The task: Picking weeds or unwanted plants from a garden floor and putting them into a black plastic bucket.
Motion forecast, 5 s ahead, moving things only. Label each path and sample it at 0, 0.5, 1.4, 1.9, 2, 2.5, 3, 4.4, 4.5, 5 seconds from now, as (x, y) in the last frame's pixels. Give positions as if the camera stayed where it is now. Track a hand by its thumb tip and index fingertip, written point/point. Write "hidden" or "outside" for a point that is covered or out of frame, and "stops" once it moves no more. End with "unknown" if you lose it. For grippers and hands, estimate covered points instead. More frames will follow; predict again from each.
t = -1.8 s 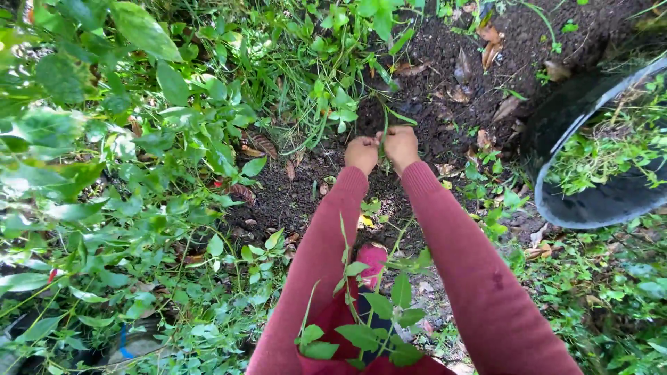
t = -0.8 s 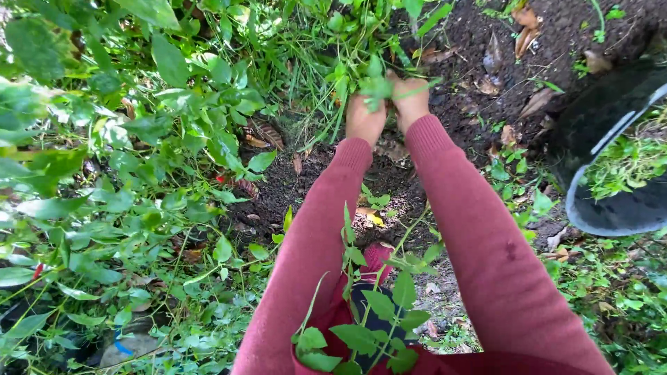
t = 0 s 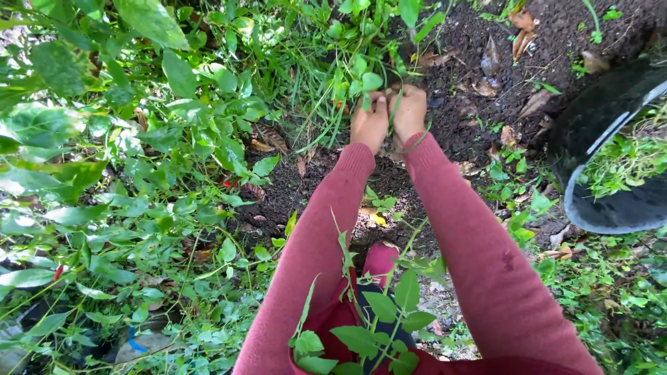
small weed clump with thin blades and roots: (394, 112) (387, 116) (433, 93) (651, 29) outside outside outside hidden hidden hidden
left hand: (384, 93)/(383, 92) (382, 98)/(376, 109) (414, 97)/(419, 97) (567, 35)/(570, 41) (641, 21)/(641, 26) outside outside outside outside (544, 35)/(526, 27)
right hand: (389, 91)/(385, 92) (386, 102)/(382, 101) (432, 107)/(438, 96) outside outside outside outside outside outside outside

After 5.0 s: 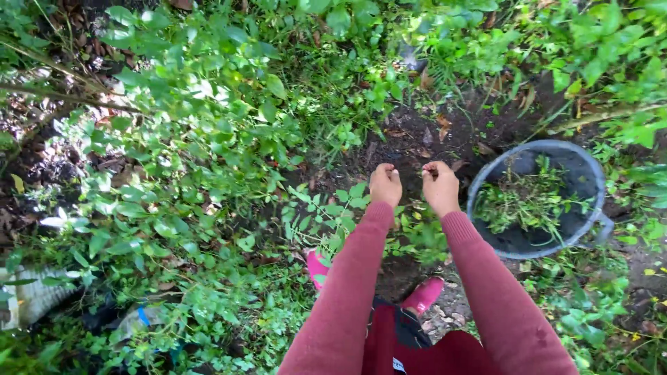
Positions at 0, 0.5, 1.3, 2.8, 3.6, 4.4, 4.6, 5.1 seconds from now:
bunch of leafy green weeds: hidden (377, 129) (375, 151) (357, 149) (359, 152) (370, 175) (376, 178) (435, 229)
left hand: (395, 170)/(390, 166) (357, 163)/(355, 160) (369, 177)/(373, 171) (358, 164)/(356, 165) (357, 169)/(356, 169) (361, 204)/(362, 191) (367, 208)/(369, 191) (426, 210)/(431, 193)
right hand: (425, 170)/(427, 166) (392, 165)/(396, 161) (392, 168)/(389, 154) (360, 160)/(359, 162) (359, 164)/(359, 165) (368, 185)/(368, 186) (377, 183)/(377, 183) (448, 214)/(449, 214)

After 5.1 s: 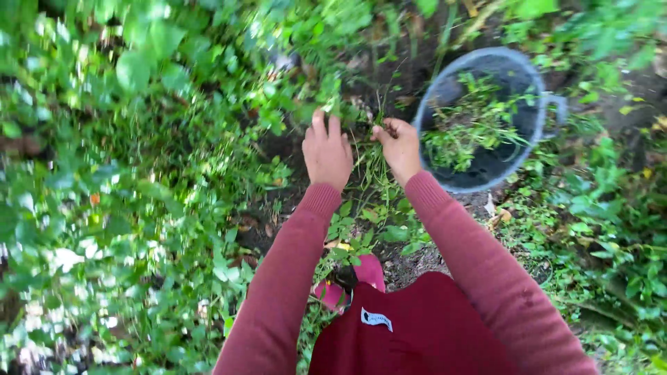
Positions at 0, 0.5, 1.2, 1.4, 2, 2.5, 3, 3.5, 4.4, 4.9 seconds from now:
bunch of leafy green weeds: (370, 151) (494, 142) (488, 135) (482, 127) (483, 109) (483, 100) stops
bunch of grass and broad-leaved weeds: hidden hidden hidden hidden hidden hidden (276, 166) (276, 166) (268, 187) (266, 192)
left hand: (344, 137)/(335, 115) (464, 142)/(461, 131) (467, 129)/(466, 119) (459, 128)/(461, 114) (451, 116)/(453, 105) (335, 156)/(332, 147) (309, 197)/(304, 183) (291, 185)/(291, 164) (285, 187)/(284, 188) (289, 200)/(286, 194)
right hand: (375, 127)/(377, 126) (519, 129)/(522, 127) (502, 124)/(509, 116) (495, 118)/(502, 106) (497, 116)/(494, 102) (415, 121)/(411, 115) (340, 153)/(335, 151) (308, 170)/(303, 169) (286, 176)/(286, 177) (284, 181)/(286, 179)

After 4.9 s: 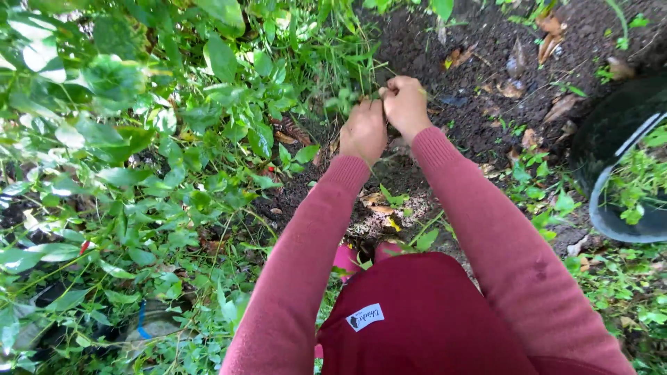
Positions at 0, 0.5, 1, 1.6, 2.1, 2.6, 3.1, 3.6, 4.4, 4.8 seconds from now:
bunch of grass and broad-leaved weeds: (360, 83) (354, 58) (356, 68) (358, 59) (394, 78) (445, 39) hidden hidden hidden hidden
left hand: (377, 118)/(377, 108) (361, 99)/(360, 73) (361, 97)/(362, 69) (357, 99)/(362, 63) (362, 118)/(366, 89) (385, 126)/(394, 89) (492, 133)/(496, 52) unknown
right hand: (383, 88)/(387, 88) (379, 81)/(374, 63) (380, 64)/(388, 48) (381, 70)/(386, 64) (416, 105)/(417, 97) (445, 108)/(440, 90) outside unknown

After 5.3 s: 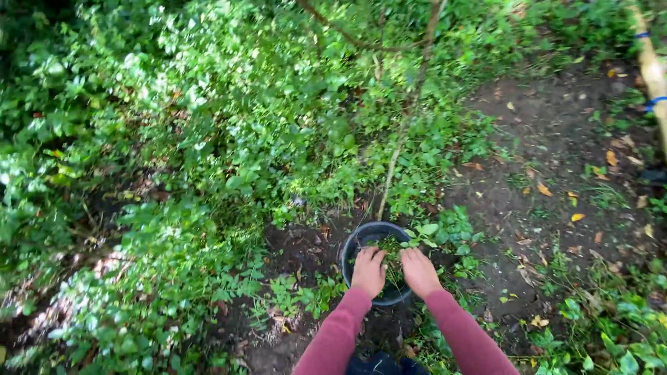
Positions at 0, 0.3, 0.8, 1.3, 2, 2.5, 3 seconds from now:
bunch of grass and broad-leaved weeds: (398, 250) (390, 250) (385, 258) (373, 264) (363, 279) stops
small dry brown leaf: hidden hidden hidden hidden (304, 262) (304, 262) (290, 270)
left hand: (384, 267)/(384, 250) (382, 273)/(382, 260) (378, 282)/(378, 273) (367, 279)/(367, 273) (312, 279)/(311, 272) (304, 286)/(307, 279) (298, 285)/(300, 280)
right hand: (407, 264)/(401, 251) (405, 267)/(403, 255) (398, 267)/(398, 265) (389, 273)/(385, 265) (326, 276)/(320, 266) (328, 274)/(326, 271) (308, 278)/(307, 276)

